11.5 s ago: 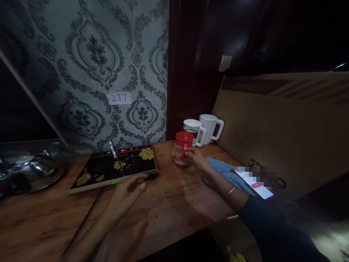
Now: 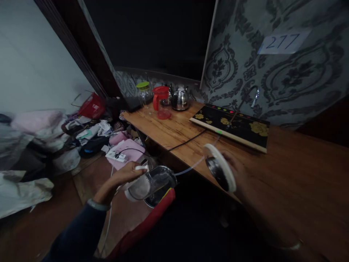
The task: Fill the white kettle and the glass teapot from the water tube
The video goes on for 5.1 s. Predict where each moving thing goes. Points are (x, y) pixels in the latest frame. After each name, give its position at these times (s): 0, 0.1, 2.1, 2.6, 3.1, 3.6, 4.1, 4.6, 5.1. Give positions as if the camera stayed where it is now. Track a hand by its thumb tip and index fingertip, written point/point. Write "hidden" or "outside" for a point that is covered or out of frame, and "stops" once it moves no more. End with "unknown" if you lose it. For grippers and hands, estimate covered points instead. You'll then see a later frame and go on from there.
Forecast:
round white teapot lid: hidden (195, 156) hidden hidden (177, 93) stops
white kettle: hidden hidden outside outside outside outside outside (267, 191) (148, 180)

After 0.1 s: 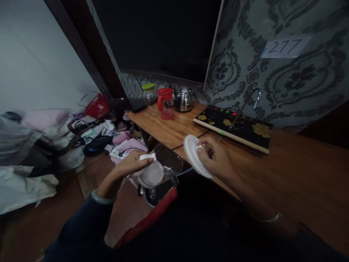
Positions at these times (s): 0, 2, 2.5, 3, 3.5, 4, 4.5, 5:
round white teapot lid: (197, 156) hidden hidden (181, 95) stops
white kettle: hidden outside outside outside outside outside (265, 184) (153, 177)
right hand: (198, 149)/(197, 148) outside outside outside outside outside outside/(296, 135) (180, 149)/(169, 148)

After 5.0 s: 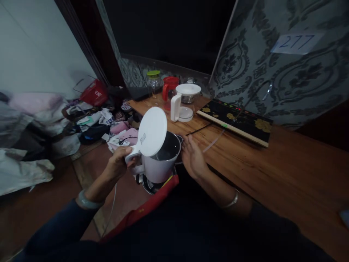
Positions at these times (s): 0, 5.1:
white kettle: (160, 159) (218, 105)
right hand: (190, 133)/(176, 133) outside/(329, 260)

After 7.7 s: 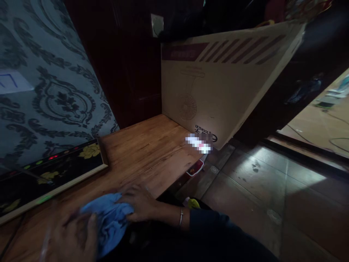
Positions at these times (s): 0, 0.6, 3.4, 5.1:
blue cloth: (106, 221) (99, 216) (157, 141) (157, 141)
right hand: (120, 220)/(115, 202) (110, 229)/(103, 210) (153, 176)/(150, 167) unknown

